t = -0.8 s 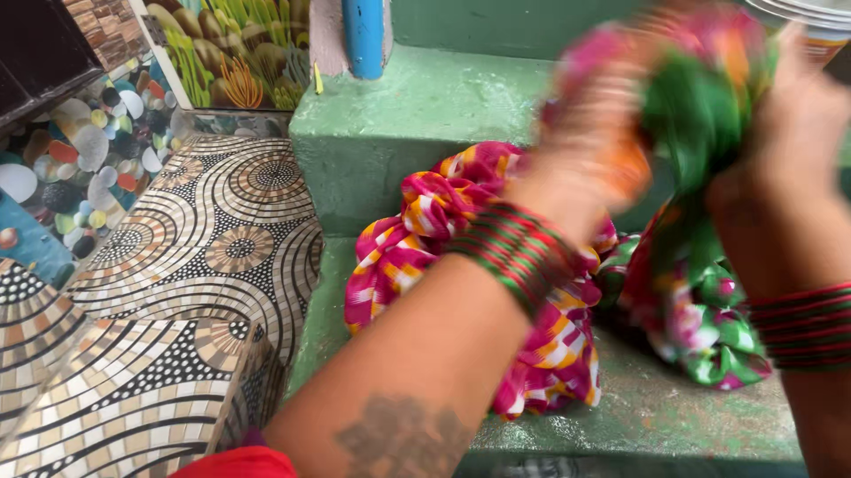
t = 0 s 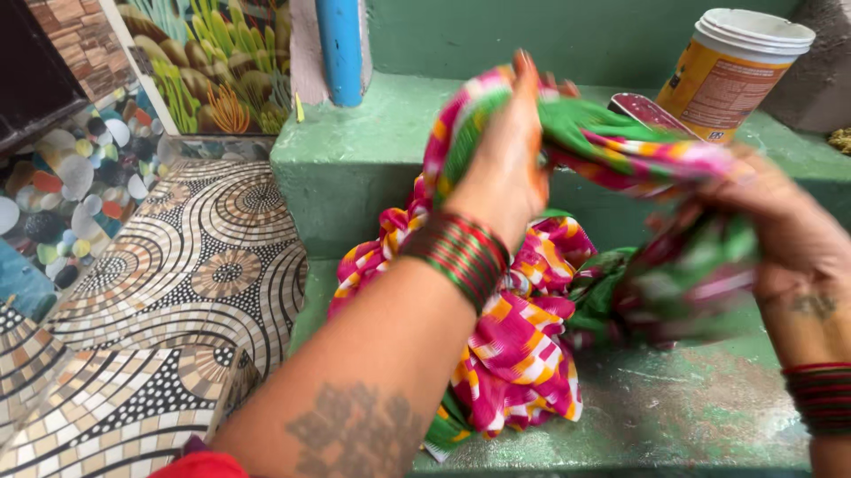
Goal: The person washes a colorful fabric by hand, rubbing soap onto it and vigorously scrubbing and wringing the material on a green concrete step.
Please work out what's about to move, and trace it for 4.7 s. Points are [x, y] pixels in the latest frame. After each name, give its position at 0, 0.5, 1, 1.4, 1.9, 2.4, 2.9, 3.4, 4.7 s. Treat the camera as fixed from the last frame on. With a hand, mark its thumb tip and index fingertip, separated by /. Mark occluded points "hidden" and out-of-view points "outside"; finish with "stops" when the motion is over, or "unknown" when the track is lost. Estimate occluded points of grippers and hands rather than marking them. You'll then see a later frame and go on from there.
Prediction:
pink and green patterned fabric: [532, 272] [464, 276] [456, 272] [508, 234] [472, 244] [446, 259] [468, 275] [449, 261] [473, 249]
left hand: [535, 64]/[570, 92] [612, 163]/[636, 189] [578, 123]/[611, 146] [546, 131]/[593, 110] [576, 93]/[590, 104] [563, 163]/[601, 191] [600, 171]/[617, 181] [594, 174]/[617, 196] [629, 155]/[618, 189]
right hand: [669, 216]/[649, 182] [632, 152]/[620, 184] [620, 162]/[609, 202] [792, 24]/[681, 75] [591, 302]/[568, 273] [577, 208]/[581, 208] [643, 167]/[630, 194] [622, 187]/[604, 214] [700, 193]/[679, 184]

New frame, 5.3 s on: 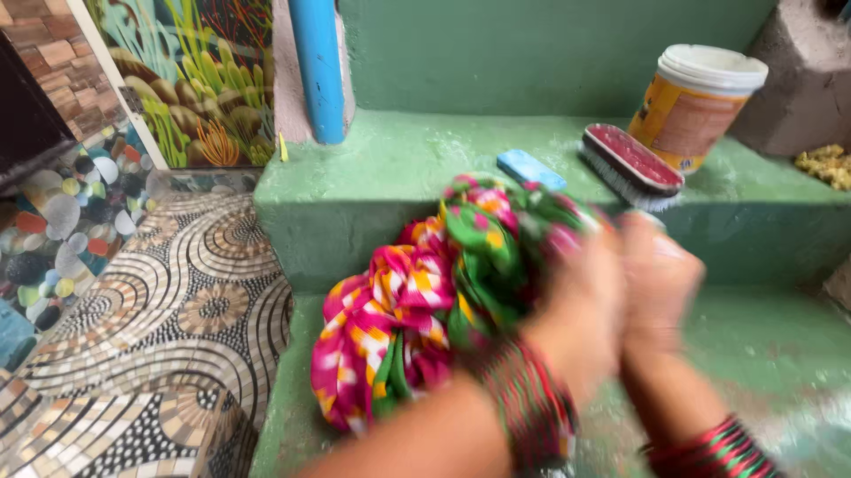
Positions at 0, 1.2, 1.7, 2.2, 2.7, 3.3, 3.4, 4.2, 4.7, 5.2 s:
pink and green patterned fabric: [452, 292] [540, 265] [545, 327] [527, 334] [553, 353] [530, 346] [551, 337] [527, 362] [572, 297] [518, 349]
left hand: [586, 200]/[614, 230] [502, 247]/[502, 257] [516, 314]/[492, 315] [498, 299]/[499, 275] [516, 318]/[487, 322] [489, 296]/[477, 281] [520, 239]/[545, 250] [500, 316]/[461, 308] [541, 225]/[530, 228] [510, 273]/[488, 284]
right hand: [635, 215]/[617, 258] [604, 277]/[583, 280] [582, 289]/[567, 287] [601, 280]/[586, 278] [605, 289]/[593, 285] [608, 279]/[598, 273] [605, 280]/[597, 273] [591, 279]/[592, 262] [607, 291]/[610, 269] [602, 296]/[608, 272]

